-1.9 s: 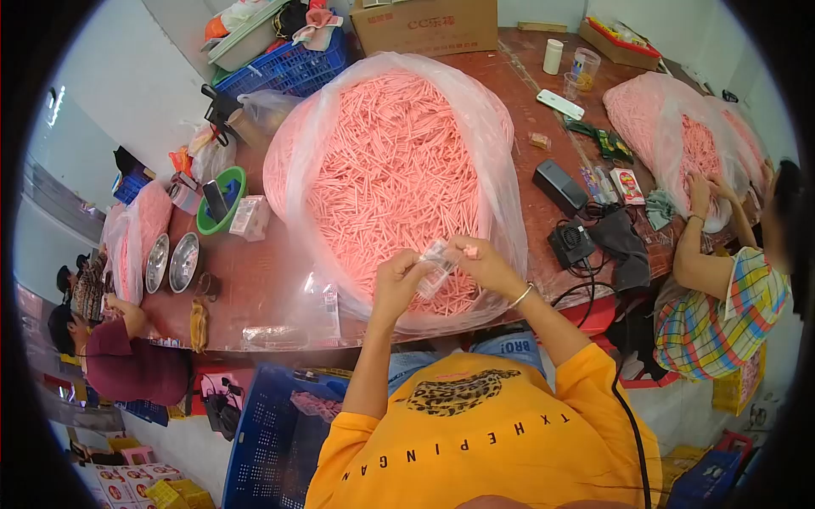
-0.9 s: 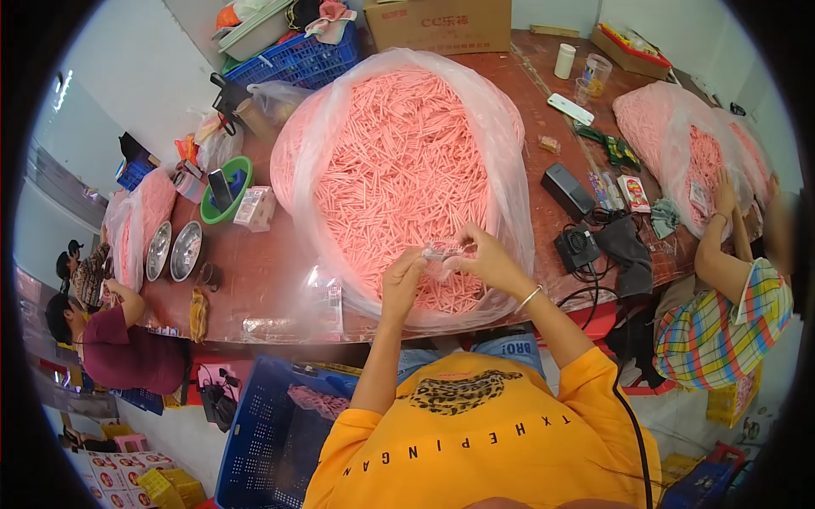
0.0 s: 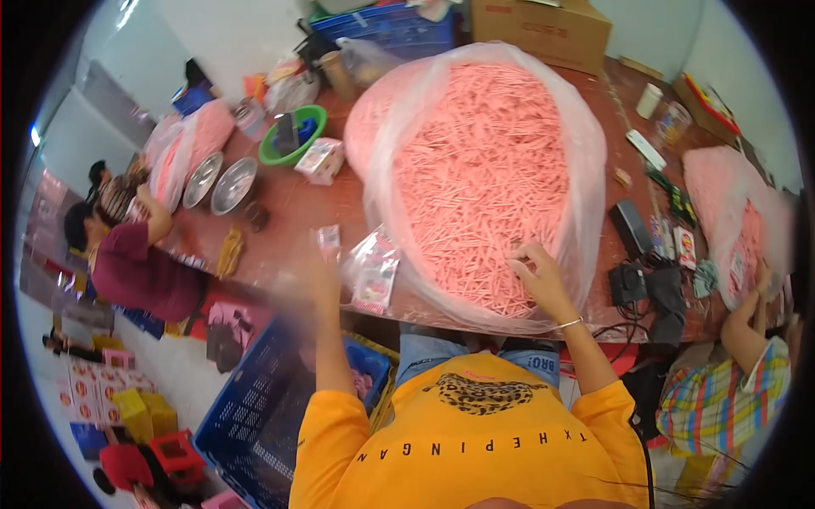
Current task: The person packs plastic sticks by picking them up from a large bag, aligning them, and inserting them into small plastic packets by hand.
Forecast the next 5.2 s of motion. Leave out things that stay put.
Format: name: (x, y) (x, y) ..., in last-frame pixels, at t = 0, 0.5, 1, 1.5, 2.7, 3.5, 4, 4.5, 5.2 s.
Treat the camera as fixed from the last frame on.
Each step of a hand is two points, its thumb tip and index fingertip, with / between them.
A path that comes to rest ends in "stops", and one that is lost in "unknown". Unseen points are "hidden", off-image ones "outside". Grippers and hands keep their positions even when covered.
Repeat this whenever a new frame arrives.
bunch of pink plastic sticks: hidden hidden hidden (523, 207) (521, 224) (509, 247) (515, 238) (521, 233) (538, 251)
left hand: (337, 249)/(317, 234) (490, 275)/(492, 260) (489, 273)/(493, 260) (487, 274)/(493, 262) (478, 260)/(482, 248) (501, 305)/(499, 291) (506, 248)/(500, 219) (517, 252)/(517, 245) (511, 247)/(525, 239)
right hand: (514, 261)/(518, 259) (533, 214)/(528, 200) (520, 215)/(520, 208) (505, 242)/(513, 220) (519, 205)/(519, 228) (493, 252)/(498, 244) (522, 234)/(505, 240) (540, 225)/(510, 237) (517, 243)/(513, 247)

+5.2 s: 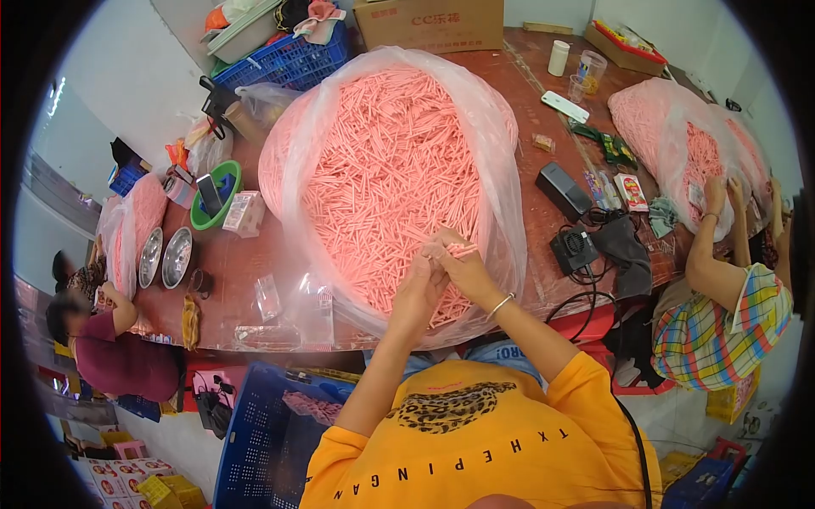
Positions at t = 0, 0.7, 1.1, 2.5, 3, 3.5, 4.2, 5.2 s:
bunch of pink plastic sticks: (455, 251) (448, 250) (445, 264) (457, 260) (462, 266) (449, 270) (452, 278) (448, 268)
left hand: (422, 256)/(440, 242) (434, 262)/(422, 227) (444, 270)/(440, 237) (431, 281)/(425, 256) (447, 291)/(446, 260) (442, 287)/(437, 275) (436, 279)/(441, 267) (388, 301)/(383, 279)
right hand: (430, 249)/(429, 254) (431, 249)/(439, 253) (424, 272)/(421, 262) (438, 252)/(435, 259) (446, 263)/(438, 271) (460, 238)/(443, 267) (434, 277)/(427, 273) (433, 266)/(428, 262)

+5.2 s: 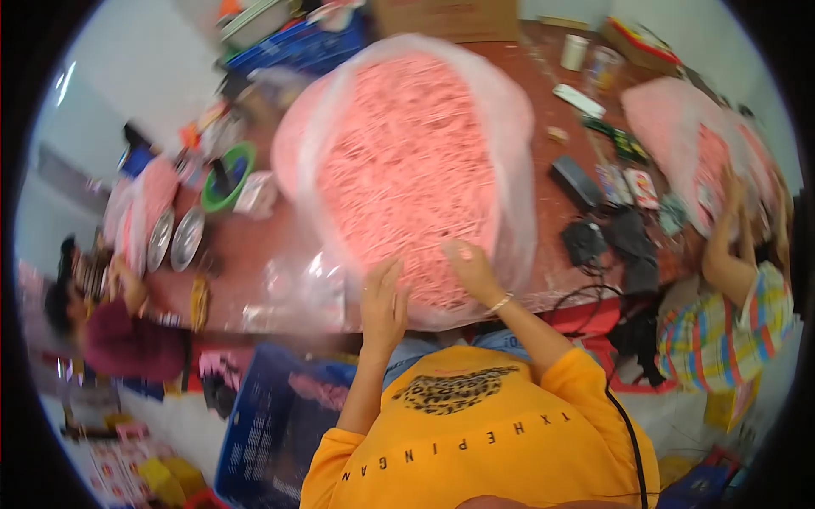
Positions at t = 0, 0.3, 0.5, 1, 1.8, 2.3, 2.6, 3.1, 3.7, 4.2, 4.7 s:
small clear printed plastic packet: hidden (328, 300) (328, 300) (325, 296) (443, 267) (448, 271) (453, 276) (460, 260) (465, 269) (460, 259) (436, 249)
bunch of pink plastic sticks: (461, 252) (468, 253) (467, 252) (469, 253) (480, 251) (497, 235) (483, 234) (478, 233) (487, 231) (475, 234) (438, 251)
left hand: (401, 282)/(397, 260) (290, 294)/(288, 293) (277, 284)/(265, 281) (306, 285)/(303, 286) (435, 256)/(435, 258) (434, 264)/(438, 267) (440, 269)/(446, 270) (429, 250)/(428, 239) (396, 204)/(389, 195) (441, 250)/(450, 243) (419, 245)/(427, 240)
right hand: (446, 249)/(441, 246) (448, 250)/(450, 260) (447, 249)/(450, 260) (447, 249)/(450, 260) (453, 257)/(451, 251) (507, 202)/(477, 214) (489, 196)/(452, 207) (459, 228)/(444, 230) (467, 228)/(458, 240) (468, 212)/(439, 220) (462, 237)/(472, 231)

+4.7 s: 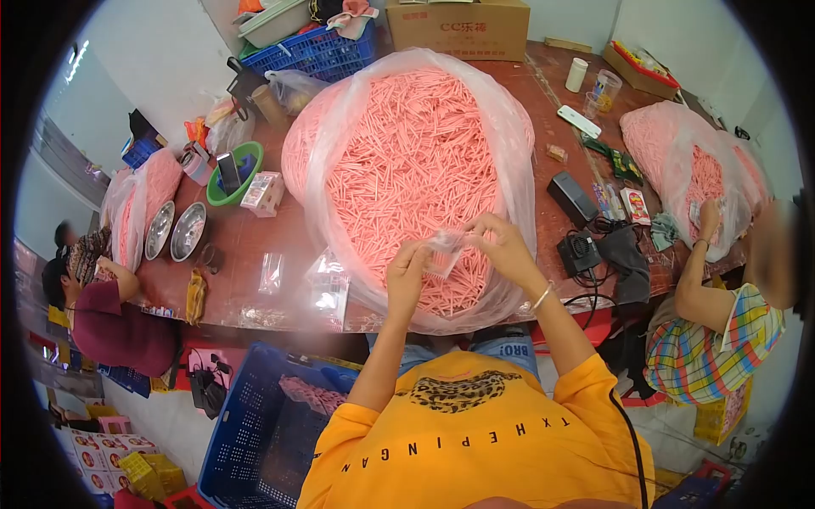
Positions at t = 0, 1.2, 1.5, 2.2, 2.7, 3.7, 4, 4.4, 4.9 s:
small clear printed plastic packet: (442, 253) (445, 251) (290, 264) (280, 276) stops
bunch of pink plastic sticks: (443, 256) (445, 254) (291, 264) hidden hidden hidden hidden hidden hidden
left hand: (424, 249)/(432, 245) (434, 263)/(436, 258) (283, 270)/(283, 265) (436, 280)/(436, 264) (435, 279)/(435, 264) (410, 268)/(413, 259) (410, 270)/(413, 262) (414, 265)/(417, 257) (410, 259)/(412, 252)
right hand: (467, 243)/(476, 239) (450, 261)/(441, 255) (440, 255)/(434, 252) (478, 215)/(478, 209) (438, 239)/(447, 220) (438, 268)/(450, 245) (442, 249)/(450, 236) (448, 205)/(442, 217) (441, 227)/(442, 233)

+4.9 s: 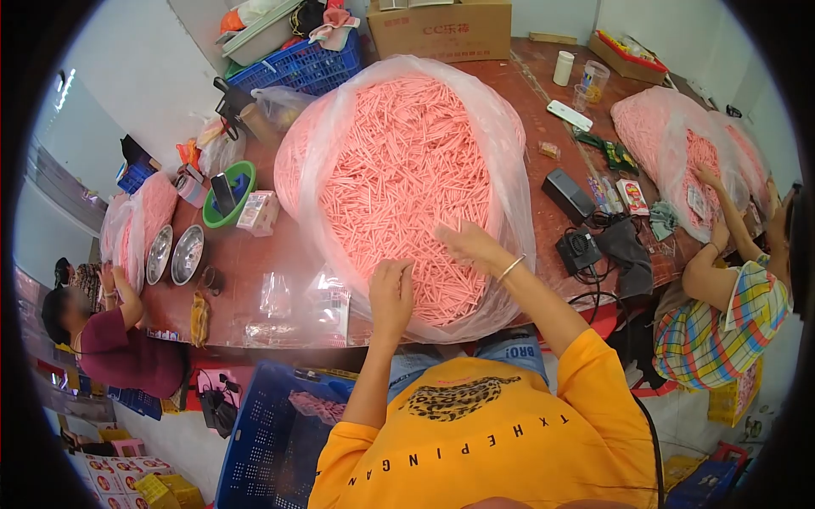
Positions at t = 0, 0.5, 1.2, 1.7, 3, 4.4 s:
bunch of pink plastic sticks: (448, 238) (437, 259) (462, 242) (466, 256) (459, 256) (461, 261)
left hand: (407, 271)/(409, 263) (427, 255)/(430, 248) (406, 251)/(397, 235) (436, 269)/(438, 260) (449, 272)/(444, 263) (435, 287)/(435, 266)
right hand: (437, 236)/(438, 242) (425, 265)/(424, 264) (453, 235)/(447, 250) (455, 246)/(451, 258) (448, 252)/(441, 255) (447, 258)/(443, 259)

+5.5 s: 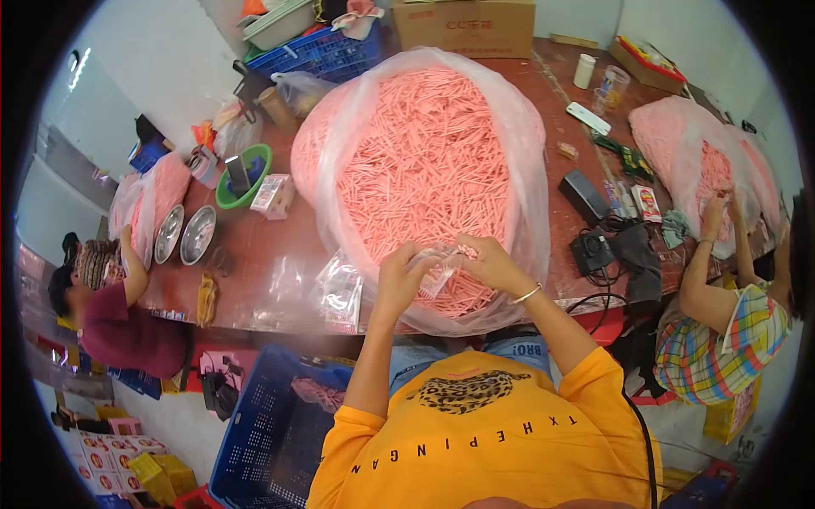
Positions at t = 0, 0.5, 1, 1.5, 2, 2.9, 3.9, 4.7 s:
small clear printed plastic packet: (437, 275) (448, 267) (457, 278) (466, 281) (461, 279) (324, 268) (288, 274) (288, 274)
bunch of pink plastic sticks: (467, 252) (506, 240) (488, 249) (503, 239) (466, 266) (325, 265) hidden hidden
left hand: (431, 257)/(431, 256) (437, 256)/(438, 261) (448, 261)/(449, 265) (454, 271)/(456, 275) (449, 264)/(456, 259) (323, 276)/(329, 278) (430, 283)/(427, 268) (431, 269)/(431, 257)
right hand: (450, 256)/(452, 249) (502, 225)/(487, 243) (468, 249)/(463, 254) (513, 204)/(479, 213) (468, 247)/(447, 233) (432, 267)/(433, 264) (459, 251)/(466, 231) (466, 218)/(456, 214)

